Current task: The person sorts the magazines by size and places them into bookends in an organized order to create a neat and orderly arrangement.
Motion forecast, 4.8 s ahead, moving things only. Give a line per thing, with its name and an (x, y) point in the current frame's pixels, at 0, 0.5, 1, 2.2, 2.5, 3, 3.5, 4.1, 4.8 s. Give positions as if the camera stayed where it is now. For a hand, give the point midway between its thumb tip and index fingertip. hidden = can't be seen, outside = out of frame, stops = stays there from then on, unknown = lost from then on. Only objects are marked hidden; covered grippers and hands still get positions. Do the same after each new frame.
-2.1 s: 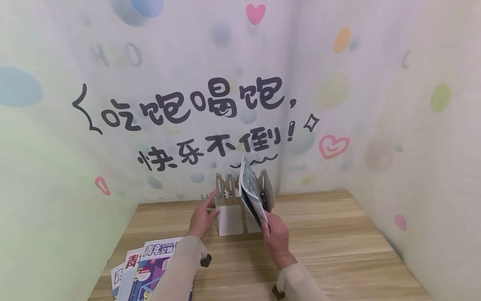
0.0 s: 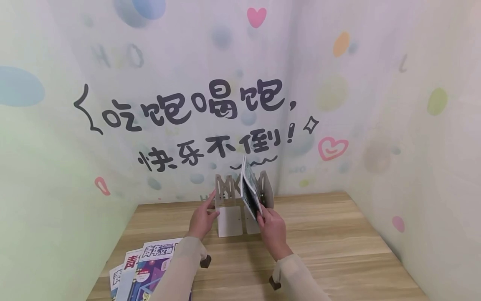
right hand: (258, 208) (257, 208) (256, 212) (265, 200) (266, 195) stops

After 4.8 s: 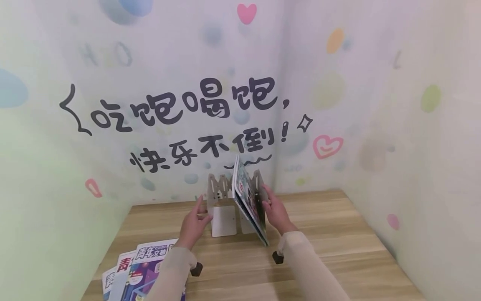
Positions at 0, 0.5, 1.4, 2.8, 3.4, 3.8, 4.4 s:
purple illustrated magazine: (149, 273) (149, 273) (149, 273) (149, 273) (164, 271) stops
left hand: (207, 205) (201, 217) (181, 242) (157, 260) (149, 263) (147, 264) (144, 265)

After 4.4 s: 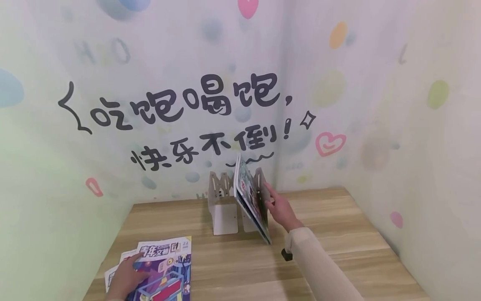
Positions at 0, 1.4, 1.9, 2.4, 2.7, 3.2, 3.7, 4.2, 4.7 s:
purple illustrated magazine: (163, 275) (175, 278) (178, 276) (186, 274) (192, 272) (203, 268) (211, 263) (220, 251) (223, 242)
left hand: (146, 263) (151, 268) (156, 263) (164, 260) (170, 257) (181, 252) (190, 245) (197, 233) (199, 228)

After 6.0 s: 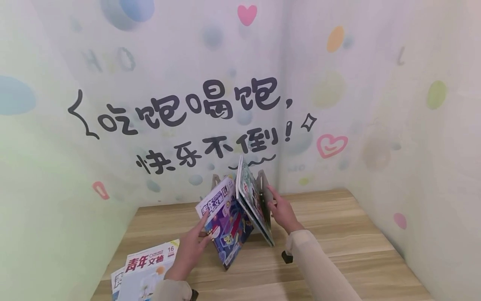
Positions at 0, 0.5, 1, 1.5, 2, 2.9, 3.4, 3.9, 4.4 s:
purple illustrated magazine: (226, 222) (228, 218) (228, 215) (227, 214) (227, 208) (231, 204) stops
left hand: (209, 223) (215, 220) (217, 216) (217, 212) (218, 206) (223, 209) stops

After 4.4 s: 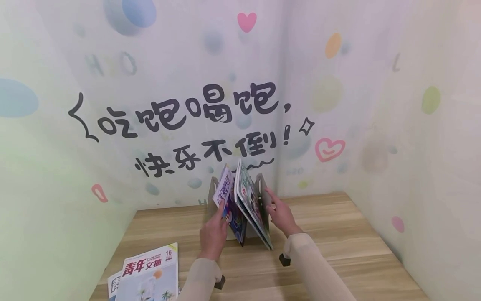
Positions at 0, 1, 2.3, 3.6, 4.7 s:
left hand: (224, 210) (228, 217) (200, 234) (164, 253) (151, 263)

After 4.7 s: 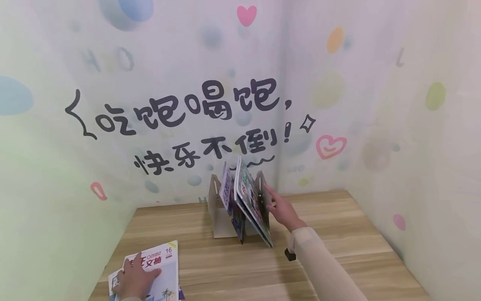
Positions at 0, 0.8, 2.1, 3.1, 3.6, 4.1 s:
white magazine with red title: (150, 279) (163, 280) (180, 280) (189, 277) (193, 274) (198, 271)
left hand: (151, 261) (149, 264) (159, 256) (166, 254) (170, 250) (175, 246)

